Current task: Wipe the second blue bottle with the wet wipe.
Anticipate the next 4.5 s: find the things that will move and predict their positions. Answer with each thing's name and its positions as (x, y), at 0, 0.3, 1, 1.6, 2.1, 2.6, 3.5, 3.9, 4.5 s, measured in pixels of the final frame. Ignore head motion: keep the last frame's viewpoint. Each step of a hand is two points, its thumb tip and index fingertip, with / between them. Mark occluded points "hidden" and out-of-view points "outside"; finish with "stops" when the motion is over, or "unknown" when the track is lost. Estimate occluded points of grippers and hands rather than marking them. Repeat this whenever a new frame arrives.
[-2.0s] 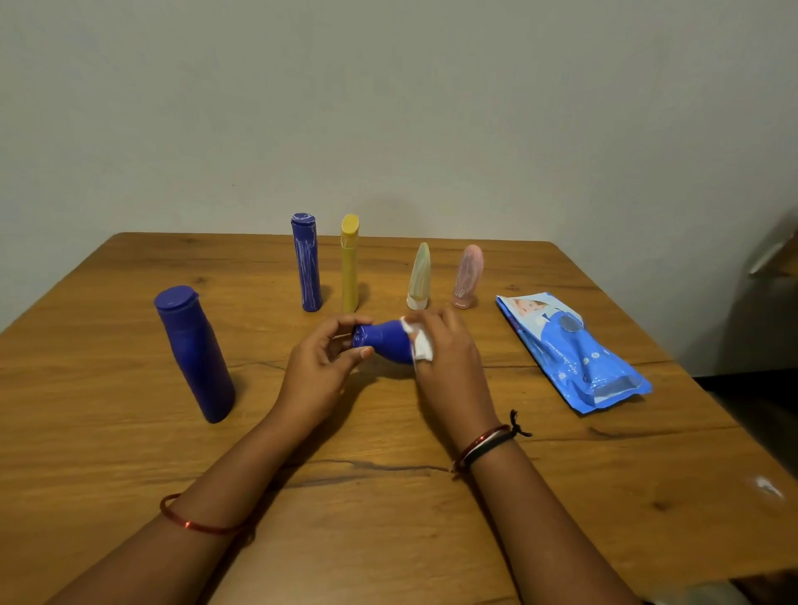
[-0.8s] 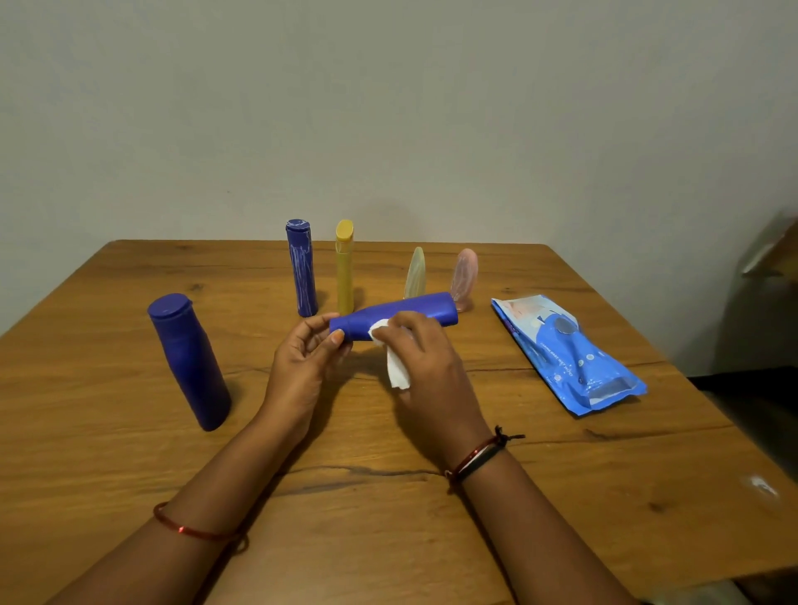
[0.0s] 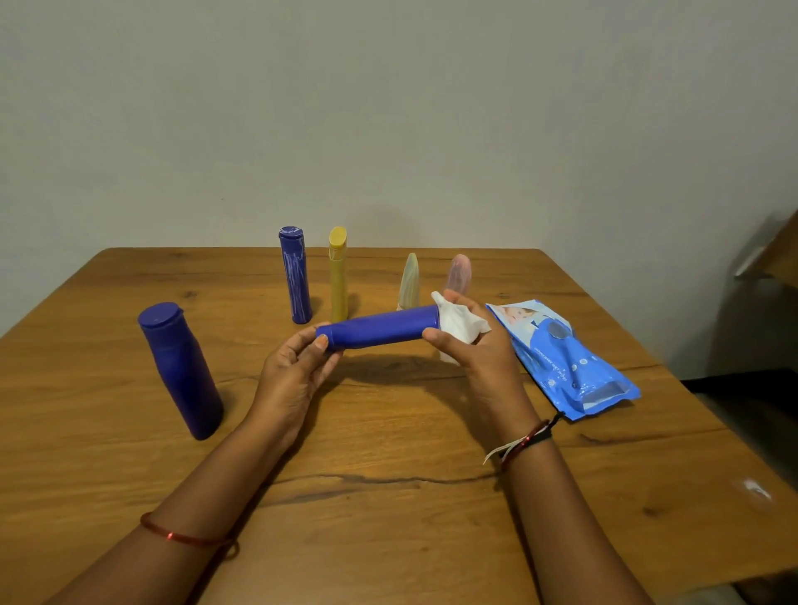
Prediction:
blue bottle with open nozzle top: (380, 328) (382, 325) (383, 325) (388, 346) (337, 337) (330, 348) (348, 348) (343, 338) (338, 350)
white wet wipe: (459, 323) (462, 331) (463, 337) (443, 342) (390, 364) (383, 352) (401, 351) (411, 349) (393, 340)
left hand: (321, 339)/(329, 322) (326, 342)/(326, 319) (325, 342)/(323, 319) (344, 347)/(351, 311) (361, 340)/(313, 296) (362, 353)/(325, 296) (371, 351)/(367, 315) (362, 348)/(328, 283) (358, 340)/(344, 297)
right hand: (425, 325)/(444, 289) (433, 322)/(448, 302) (433, 324)/(448, 308) (431, 337)/(432, 312) (371, 344)/(364, 323) (367, 355)/(354, 324) (384, 344)/(376, 316) (397, 345)/(387, 328) (377, 336)/(363, 304)

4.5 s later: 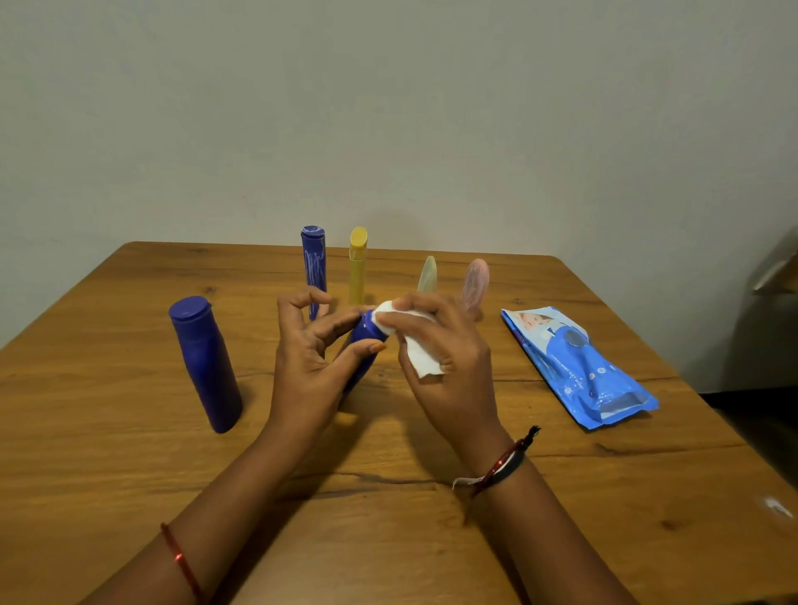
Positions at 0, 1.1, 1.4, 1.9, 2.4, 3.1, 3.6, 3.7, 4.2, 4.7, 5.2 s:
blue bottle with open nozzle top: (359, 349) (364, 352) (365, 357) (366, 333) (364, 325) (338, 310) (316, 326) (306, 334) (309, 367) stops
white wet wipe: (414, 342) (403, 333) (420, 340) (446, 367) (447, 346) (422, 387) (404, 385) stops
left hand: (380, 340)/(366, 298) (374, 340)/(349, 297) (354, 328)/(311, 288) (315, 305)/(315, 276) (304, 307)/(304, 279) (292, 299)/(281, 269) (316, 270)/(298, 223) (314, 278)/(299, 230) (315, 323)/(307, 278) (319, 341)/(300, 275) (235, 217)/(267, 203)
right hand: (398, 337)/(386, 305) (394, 333)/(376, 306) (413, 315)/(404, 294) (440, 347)/(433, 328) (422, 346)/(429, 312) (390, 383)/(400, 369) (392, 369)/(389, 360) stops

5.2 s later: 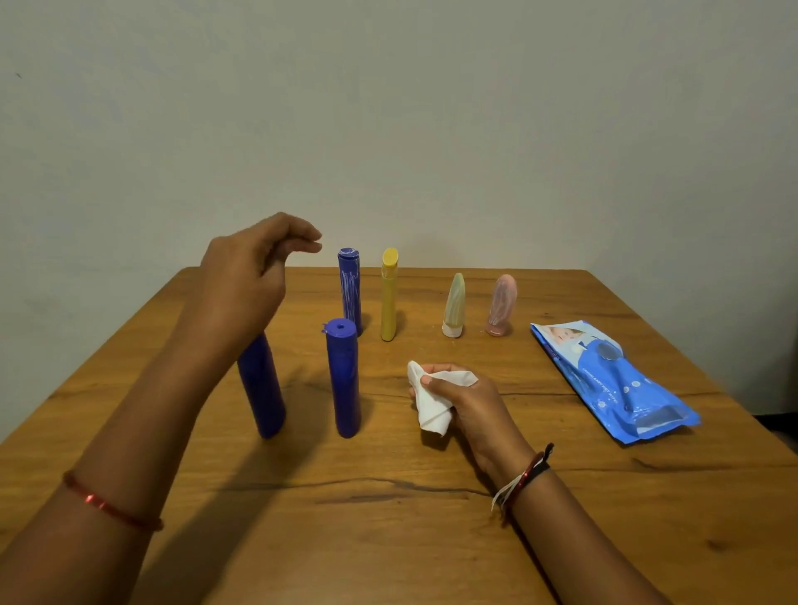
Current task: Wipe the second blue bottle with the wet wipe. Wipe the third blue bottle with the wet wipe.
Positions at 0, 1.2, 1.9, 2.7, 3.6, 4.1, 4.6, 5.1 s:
slim blue bottle with closed cap: (350, 292) (346, 271) (434, 283) (480, 352) (478, 360) (474, 375) (480, 372) (478, 368)
white wet wipe: (435, 398) (454, 380) (491, 367) (543, 352) (538, 360) (505, 380) (470, 385) (476, 395)
left hand: (286, 242)/(313, 229) (348, 240)/(342, 226) (425, 237)/(424, 213) (452, 383)/(440, 369) (438, 377)/(432, 359) (442, 381)/(435, 359) (451, 384)/(442, 366) (444, 375)/(436, 370)
right hand: (420, 379)/(423, 366) (440, 365)/(441, 352) (477, 350)/(482, 340) (537, 348)/(534, 329) (541, 365)/(529, 335) (502, 382)/(489, 354) (454, 380)/(443, 358) (457, 397)/(447, 378)

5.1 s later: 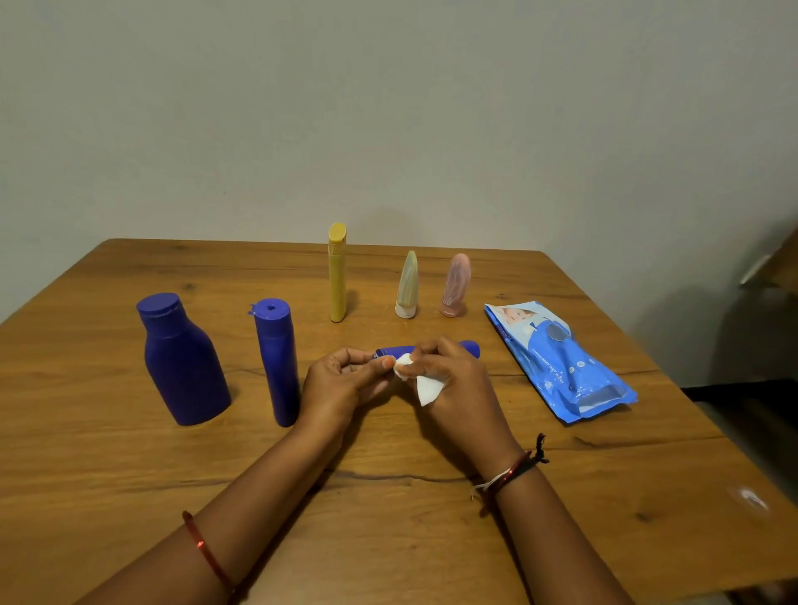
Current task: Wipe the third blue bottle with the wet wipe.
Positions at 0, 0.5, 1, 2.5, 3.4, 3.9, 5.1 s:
white wet wipe: (423, 380) (417, 373) (459, 357) (464, 368) (448, 357) (465, 358) (460, 354)
left hand: (390, 359)/(383, 355) (393, 354)/(386, 361) (390, 356)/(385, 364) (385, 353)/(385, 366) (393, 364)/(381, 354) (392, 363)/(394, 332) (385, 361)/(386, 325)
right hand: (404, 383)/(393, 363) (405, 373)/(394, 349) (456, 362)/(450, 330) (465, 366)/(461, 333) (444, 360)/(433, 333) (458, 361)/(457, 330) (450, 357)/(451, 330)

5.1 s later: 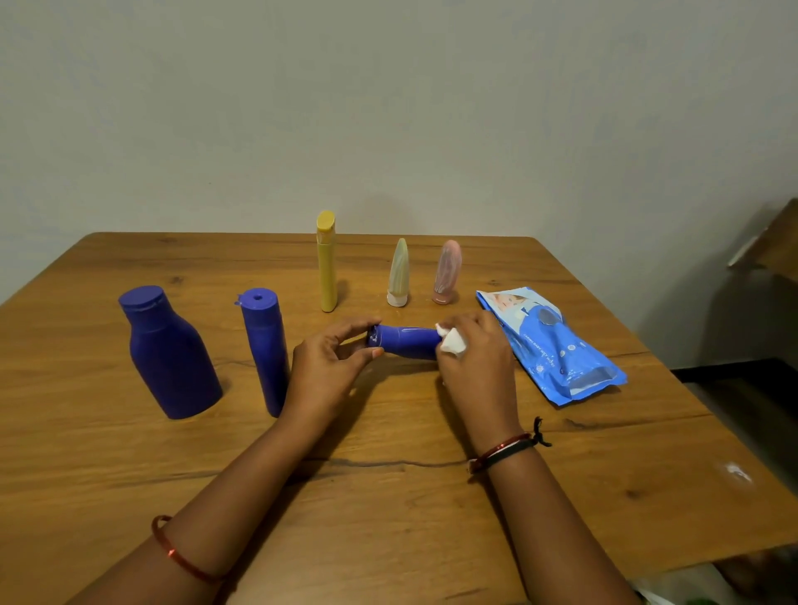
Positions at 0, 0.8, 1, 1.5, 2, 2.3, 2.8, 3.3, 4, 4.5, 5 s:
slim blue bottle with closed cap: (418, 343) (425, 341) (406, 342) (421, 342) (420, 340) (412, 344) (415, 342) (411, 337) (432, 325) stops
white wet wipe: (451, 341) (410, 356) (427, 346) (412, 352) (403, 356) (434, 348) (454, 345) (462, 339) (495, 326) (485, 329) (431, 354)
left hand: (376, 350)/(376, 313) (386, 353)/(384, 321) (387, 354)/(388, 320) (386, 357)/(366, 313) (384, 360)/(352, 301) (387, 360)/(373, 310) (382, 354)/(376, 333) (371, 337)/(367, 326) (378, 341)/(376, 339) (380, 339)/(377, 336) (398, 352)/(391, 324)
right hand: (442, 344)/(442, 316) (406, 355)/(392, 323) (421, 351)/(415, 320) (402, 354)/(393, 319) (389, 359)/(384, 325) (430, 353)/(424, 319) (454, 350)/(445, 318) (460, 344)/(451, 311) (494, 314)/(496, 288) (484, 313)/(486, 294) (422, 354)/(411, 317)

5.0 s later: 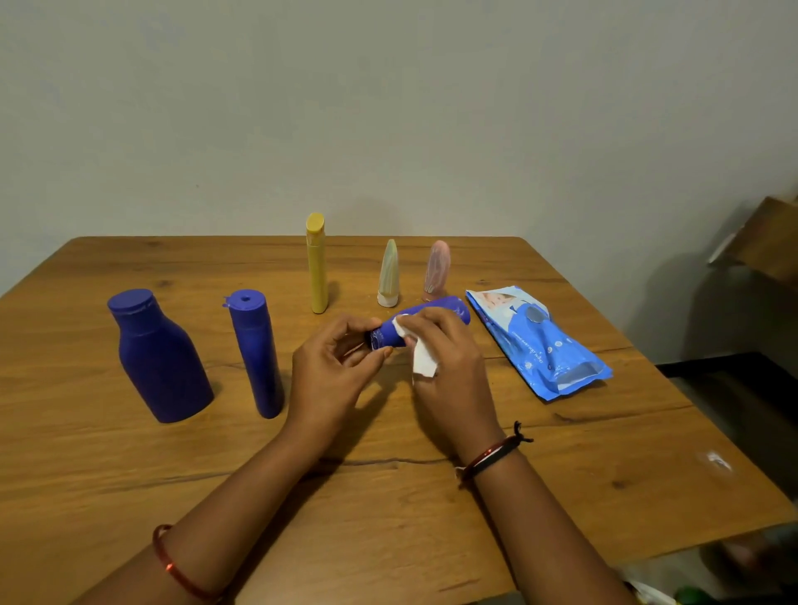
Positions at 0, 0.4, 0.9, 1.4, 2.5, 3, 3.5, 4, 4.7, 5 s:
slim blue bottle with closed cap: (420, 319) (422, 328) (437, 336) (435, 341) (411, 313) (393, 356) (401, 365) stops
white wet wipe: (421, 353) (456, 336) (490, 329) (475, 330) (489, 324) (416, 335) (429, 321) (476, 312) (416, 318) (454, 310)
left hand: (389, 352)/(381, 324) (392, 357)/(387, 329) (397, 364)/(394, 337) (400, 366)/(402, 336) (371, 333)/(345, 293) (376, 329)/(330, 282) (414, 334)/(363, 259) stops
right hand: (413, 353)/(401, 317) (453, 335)/(446, 307) (493, 330)/(487, 303) (472, 326)/(465, 303) (462, 312)/(473, 303) (397, 321)/(389, 299) (412, 315)/(386, 305) (474, 305)/(438, 297) (413, 321)/(382, 310) (454, 300)/(424, 290)

